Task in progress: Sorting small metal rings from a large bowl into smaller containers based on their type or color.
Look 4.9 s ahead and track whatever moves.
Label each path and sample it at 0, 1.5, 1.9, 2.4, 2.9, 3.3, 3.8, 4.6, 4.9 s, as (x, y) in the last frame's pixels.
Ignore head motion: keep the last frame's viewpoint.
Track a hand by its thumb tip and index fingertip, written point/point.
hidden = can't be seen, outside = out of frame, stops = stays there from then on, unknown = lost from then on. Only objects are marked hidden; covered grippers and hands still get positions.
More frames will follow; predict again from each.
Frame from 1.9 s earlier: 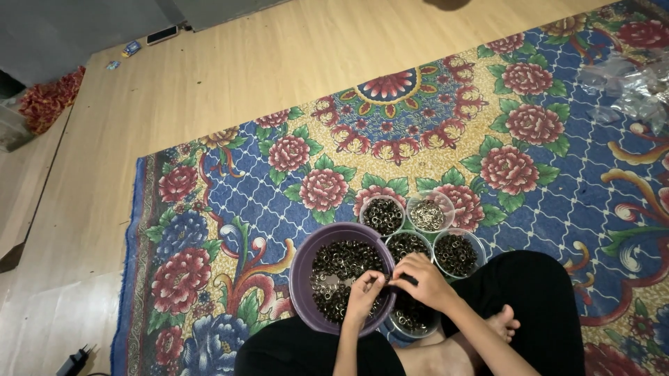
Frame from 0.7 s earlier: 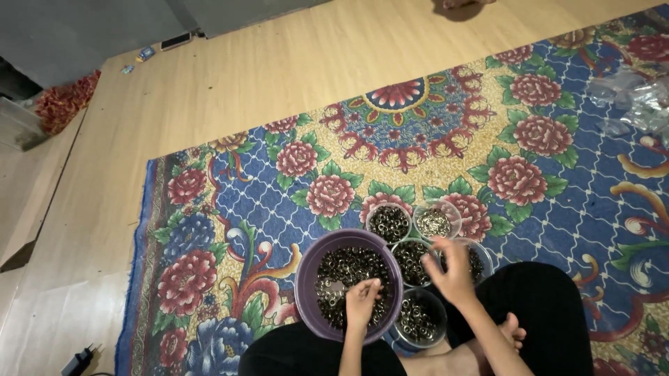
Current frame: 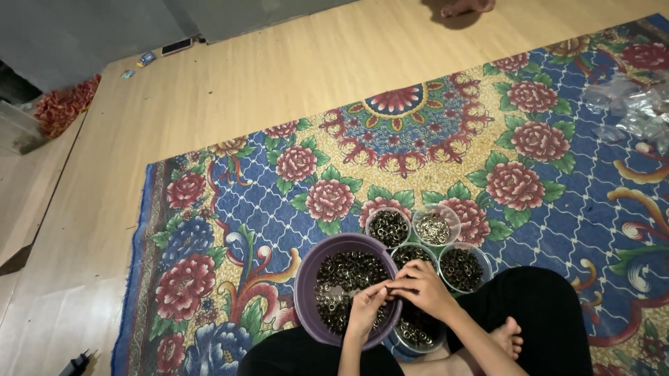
small bunch of metal rings: hidden hidden hidden (385, 289) (388, 288) (389, 282) (394, 282) (465, 257) hidden
left hand: (388, 291)/(391, 281) (375, 300)/(375, 300) (381, 301)/(375, 296) (385, 289)/(388, 288) (386, 291)/(388, 288) (386, 291)/(387, 282) (381, 286)/(381, 288) (414, 314)/(408, 305) (379, 289)/(376, 281)
right hand: (394, 293)/(386, 284) (404, 280)/(400, 275) (399, 286)/(395, 280) (393, 297)/(387, 278) (394, 293)/(387, 280) (395, 288)/(389, 276) (395, 285)/(392, 279) (467, 257)/(464, 272) (477, 259)/(475, 271)

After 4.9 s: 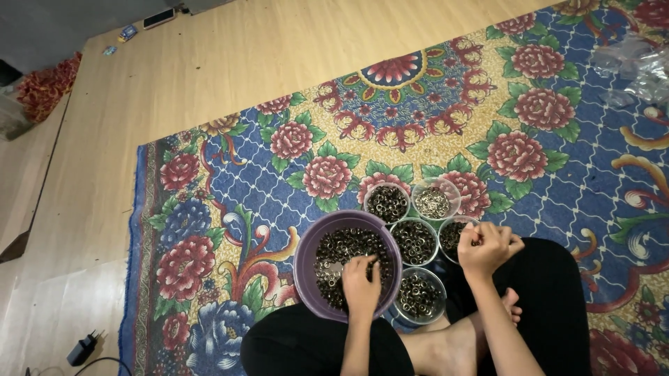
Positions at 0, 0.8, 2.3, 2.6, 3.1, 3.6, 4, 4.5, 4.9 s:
handful of dark metal rings: hidden hidden hidden hidden (334, 273) (379, 267) stops
left hand: (378, 264)/(375, 257) (381, 276)/(375, 273) (380, 275)/(381, 274) (387, 265)/(390, 267) (348, 270)/(328, 259) (380, 265)/(382, 257) (382, 265)/(387, 259) (376, 265)/(382, 253) (377, 266)/(382, 252)
right hand: (477, 232)/(475, 245) (406, 248)/(408, 250) (396, 264)/(410, 273) (389, 269)/(386, 260) (400, 267)/(408, 274) (389, 268)/(384, 253) (391, 263)/(385, 258) (393, 271)/(393, 268) (392, 270)/(388, 263)

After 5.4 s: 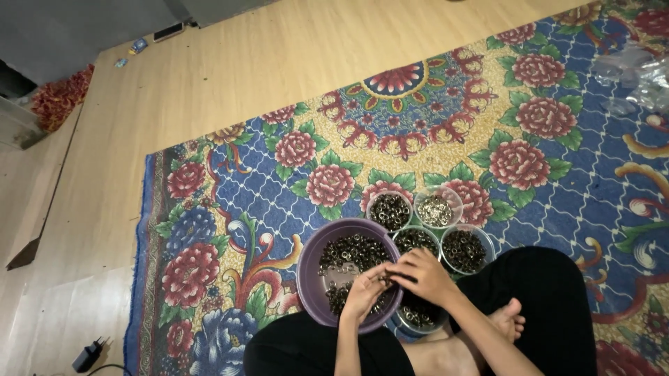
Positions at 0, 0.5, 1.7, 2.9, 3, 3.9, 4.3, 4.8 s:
left hand: (389, 283)/(390, 262) (378, 269)/(382, 258) (391, 285)/(387, 257) (390, 273)/(392, 261) (385, 269)/(390, 259) (399, 278)/(400, 281) (400, 277)/(401, 281) (373, 281)/(377, 278)
right hand: (394, 277)/(389, 267) (396, 280)/(400, 277) (391, 284)/(386, 273) (408, 287)/(407, 273) (407, 290)/(408, 277) (403, 285)/(403, 276) (444, 253)/(450, 251) (439, 254)/(440, 245)

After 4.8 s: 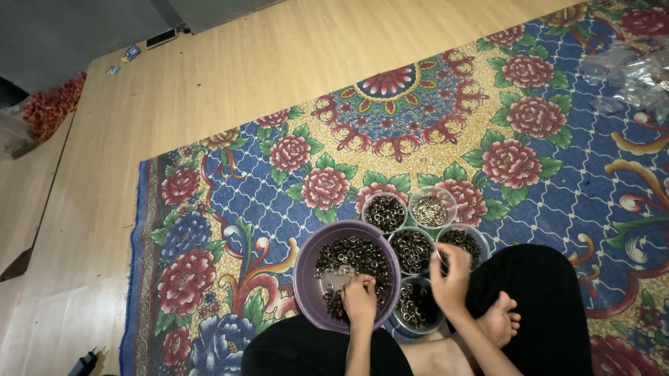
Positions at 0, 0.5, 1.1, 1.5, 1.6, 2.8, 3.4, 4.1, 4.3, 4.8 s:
small dark metal ring: hidden hidden hidden hidden hidden hidden hidden (374, 271) (385, 272) (405, 261)
left hand: (370, 284)/(374, 281) (382, 275)/(384, 278) (378, 287)/(371, 280) (378, 272)/(382, 269) (383, 273)/(391, 279) (382, 274)/(381, 276) (374, 284)/(369, 277) (379, 272)/(379, 270) (387, 276)/(390, 276) (386, 275)/(390, 278)
right hand: (434, 255)/(435, 246) (394, 281)/(391, 264) (417, 273)/(414, 284) (396, 279)/(394, 265) (394, 279)/(389, 262) (392, 286)/(391, 272) (416, 261)/(419, 254) (400, 268)/(398, 254) (394, 276)/(385, 262) (408, 264)/(404, 259)

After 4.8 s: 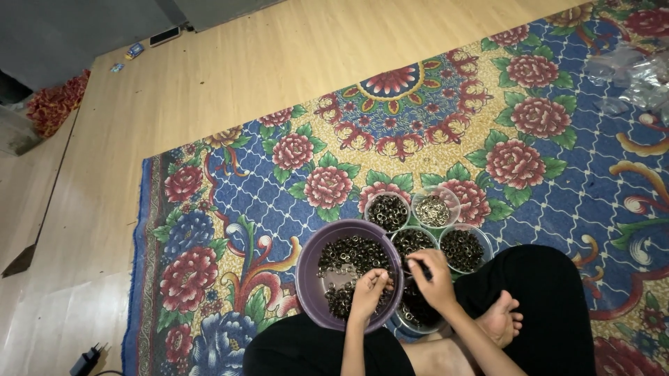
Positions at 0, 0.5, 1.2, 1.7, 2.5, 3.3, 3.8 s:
small dark metal ring: (408, 260) (451, 243) hidden hidden hidden hidden hidden
left hand: (389, 274)/(393, 277) (375, 282)/(369, 273) (382, 274)/(384, 273) (401, 285)/(401, 285) (375, 274)/(375, 273) (386, 276)/(392, 268) (412, 295)/(409, 282)
right hand: (411, 263)/(407, 258) (450, 245)/(462, 248) (392, 282)/(388, 262) (409, 262)/(411, 255) (416, 259)/(413, 249) (393, 279)/(392, 268) (422, 249)/(423, 248)

